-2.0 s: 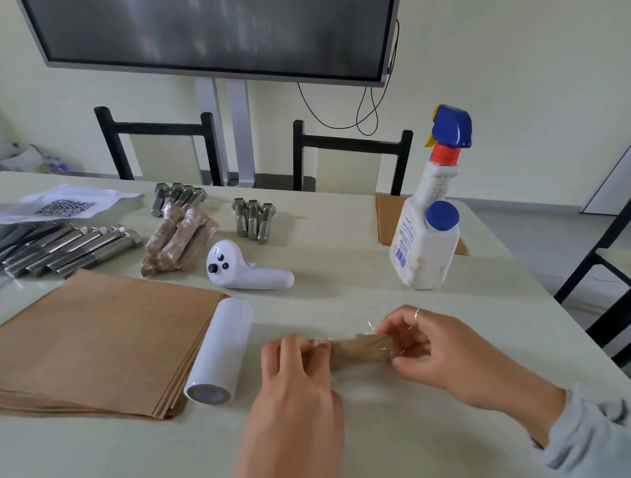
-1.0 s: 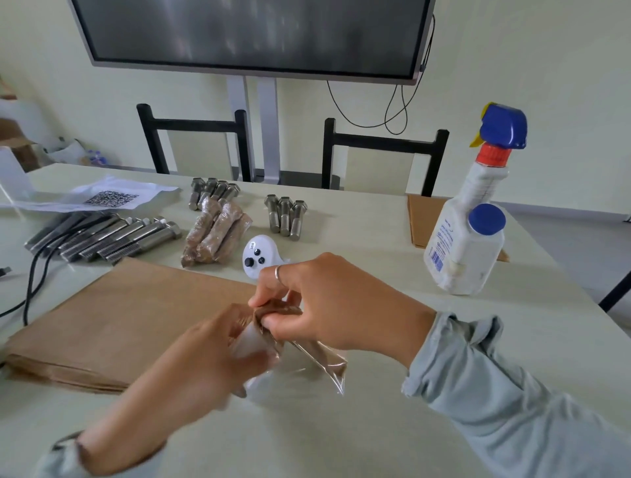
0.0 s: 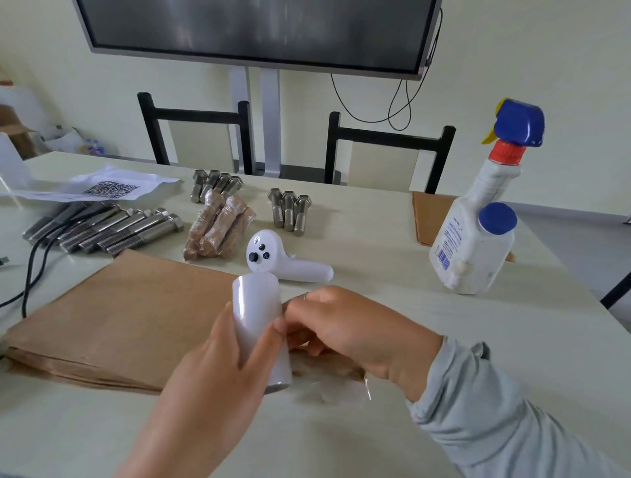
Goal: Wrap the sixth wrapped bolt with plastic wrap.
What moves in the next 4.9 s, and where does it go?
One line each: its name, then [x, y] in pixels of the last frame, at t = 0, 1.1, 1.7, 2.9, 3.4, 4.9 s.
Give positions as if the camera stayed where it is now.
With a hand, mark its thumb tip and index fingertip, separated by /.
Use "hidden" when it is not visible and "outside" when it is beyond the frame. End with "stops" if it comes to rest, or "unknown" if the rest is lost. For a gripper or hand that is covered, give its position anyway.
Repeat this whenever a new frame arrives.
bolt wrapped in kraft paper: [327, 365] [333, 355] [356, 348] [425, 264] [408, 251] [412, 293]
roll of plastic wrap: [260, 330] [399, 324] [401, 305] [447, 304] [438, 293] [456, 309]
left hand: [279, 320]/[263, 306] [305, 345]/[284, 341] [351, 356]/[337, 350] [417, 263]/[421, 256] [408, 271]/[394, 287] [408, 265]/[425, 311]
right hand: [274, 311]/[272, 338] [370, 280]/[393, 255] [386, 293]/[389, 257] [426, 258]/[412, 247] [458, 226]/[422, 211] [415, 278]/[419, 244]

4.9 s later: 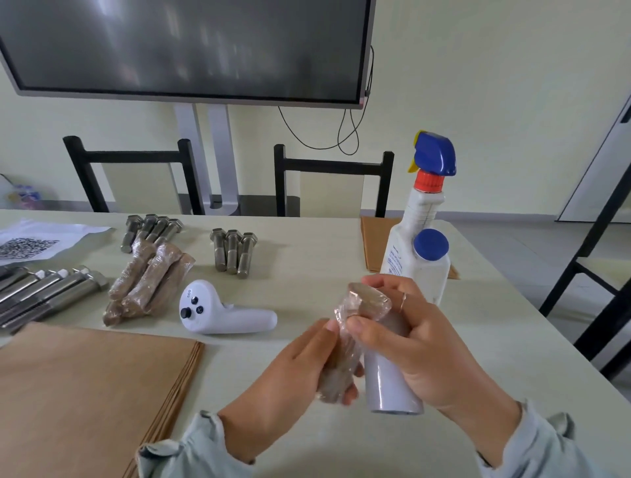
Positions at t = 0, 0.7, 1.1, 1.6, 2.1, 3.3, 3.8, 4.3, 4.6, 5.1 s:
bolt wrapped in kraft paper: [347, 343] [327, 351] [336, 354] [348, 350] [339, 343] [340, 362] [330, 363] [311, 349] [323, 346] [303, 341]
roll of plastic wrap: [388, 360] [371, 352] [379, 385] [397, 365] [381, 364] [378, 351] [376, 364] [358, 361] [371, 362] [361, 357]
left hand: [341, 311]/[365, 358] [312, 304]/[345, 367] [338, 298]/[344, 393] [341, 300]/[371, 357] [344, 325]/[353, 338] [338, 318]/[370, 338] [343, 310]/[366, 323] [319, 307]/[326, 317] [318, 302]/[344, 306] [315, 304]/[313, 305]
right hand: [344, 330]/[348, 288] [362, 303]/[372, 261] [360, 312]/[316, 307] [382, 298]/[348, 298] [368, 304]/[347, 309] [373, 293]/[354, 280] [360, 297]/[352, 312] [346, 308]/[338, 309] [351, 315]/[356, 275] [350, 312]/[373, 267]

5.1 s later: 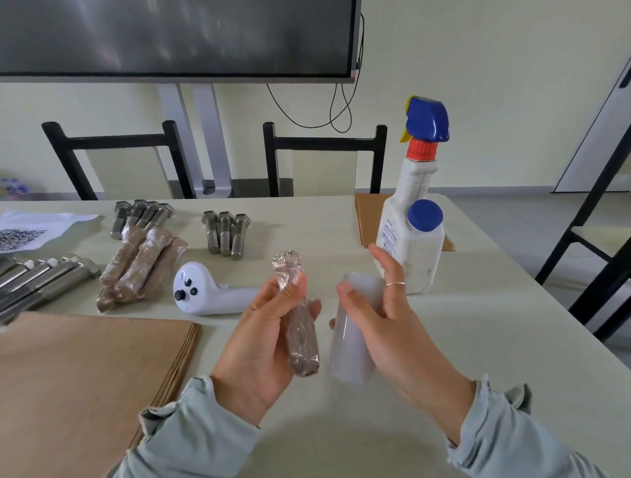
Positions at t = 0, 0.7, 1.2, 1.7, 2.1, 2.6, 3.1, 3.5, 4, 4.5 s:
bolt wrapped in kraft paper: [297, 315] [311, 318] [321, 319] [333, 317] [337, 314] [339, 310] [338, 307] [338, 307] [314, 326] [299, 287]
roll of plastic wrap: [356, 328] [367, 315] [369, 310] [366, 285] [358, 283] [366, 286] [362, 277] [367, 290] [352, 327] [346, 339]
left hand: [308, 278]/[306, 280] [296, 278]/[322, 277] [331, 306]/[333, 312] [332, 303]/[348, 297] [330, 300]/[351, 294] [353, 319]/[355, 285] [339, 311]/[354, 303] [340, 310]/[364, 296] [320, 285]/[337, 296] [320, 279]/[309, 307]
right hand: [343, 284]/[366, 239] [342, 278]/[357, 244] [354, 272]/[362, 238] [346, 274]/[358, 235] [341, 275]/[346, 241] [344, 276]/[357, 239] [349, 268]/[353, 237] [345, 273]/[360, 236] [328, 286]/[338, 262] [313, 298]/[329, 269]

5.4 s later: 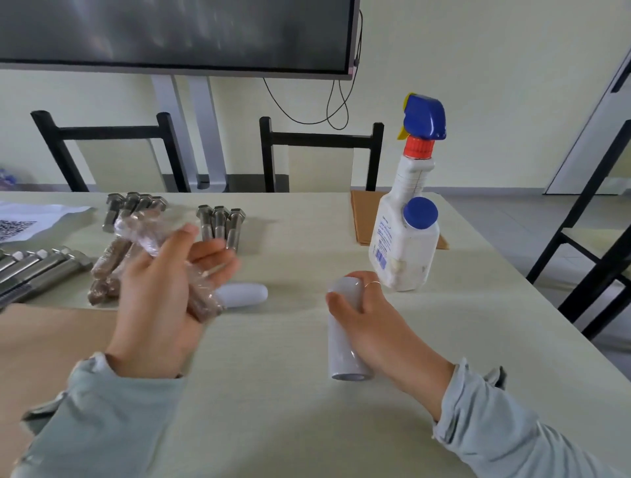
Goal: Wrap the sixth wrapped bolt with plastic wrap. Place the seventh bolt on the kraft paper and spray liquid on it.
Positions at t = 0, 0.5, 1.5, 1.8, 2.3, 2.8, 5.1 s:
bolt wrapped in kraft paper: [173, 261] [238, 281] [118, 234] [122, 232] [117, 243] stops
roll of plastic wrap: [348, 328] [354, 330] [351, 328] [351, 328] [325, 310] [303, 296] hidden
left hand: [196, 221]/[200, 232] [245, 245]/[256, 255] [131, 233]/[113, 244] [124, 231]/[113, 248] [345, 298]/[341, 279] [333, 300]/[304, 275] unknown
right hand: [330, 289]/[340, 282] [333, 292]/[340, 287] [325, 293]/[331, 289] [327, 290]/[332, 289] [349, 259]/[328, 240] [335, 279]/[316, 304] [399, 268]/[392, 273]

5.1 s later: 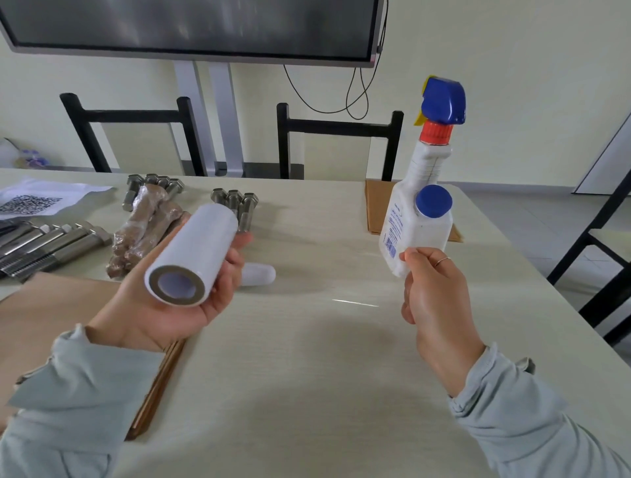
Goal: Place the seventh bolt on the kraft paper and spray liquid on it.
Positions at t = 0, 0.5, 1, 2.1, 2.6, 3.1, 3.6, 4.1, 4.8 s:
roll of plastic wrap: hidden hidden [189, 298] [194, 352] [187, 349] stops
kraft paper sheet: [54, 320] [54, 320] [54, 320] [54, 320] [54, 320] [27, 360] hidden [357, 367] [358, 356]
right hand: [409, 257]/[401, 260] [415, 250]/[409, 251] [475, 277]/[468, 287] [469, 303]/[460, 308] [467, 296]/[456, 298] [429, 301]/[427, 278] [404, 296]/[384, 273] [418, 338]/[419, 301] [424, 331]/[423, 297]

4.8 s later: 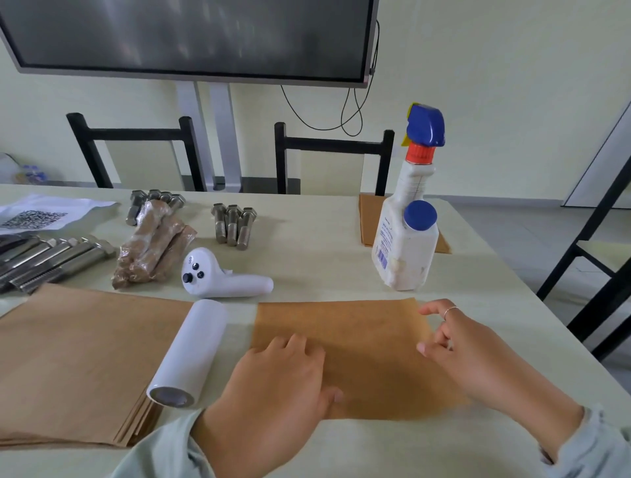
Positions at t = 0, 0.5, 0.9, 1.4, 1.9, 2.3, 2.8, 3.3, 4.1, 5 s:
steel hex bolt: [246, 228] [273, 239] [301, 251] [345, 269] [349, 343] [344, 348] stops
white spray bottle with blue nozzle: [408, 209] [408, 209] [408, 209] [408, 209] [408, 209] [408, 209] [418, 216] [528, 428] [398, 180] [368, 206]
left hand: [349, 380]/[327, 352] [248, 216]/[246, 219] [255, 217]/[251, 189] [339, 263]/[331, 243] [347, 357]/[341, 331] [350, 363]/[338, 340] [347, 336]/[334, 329] [338, 312]/[300, 335] [337, 432]/[313, 369] [355, 388]/[352, 327]
right hand: [413, 337]/[412, 305] [398, 316]/[392, 293] [402, 312]/[390, 289] [373, 333]/[380, 271] [353, 351]/[351, 328] [389, 268]/[417, 231] [390, 157]/[402, 159] [402, 352]/[433, 385] [382, 76]/[388, 109] [389, 269]/[384, 259]

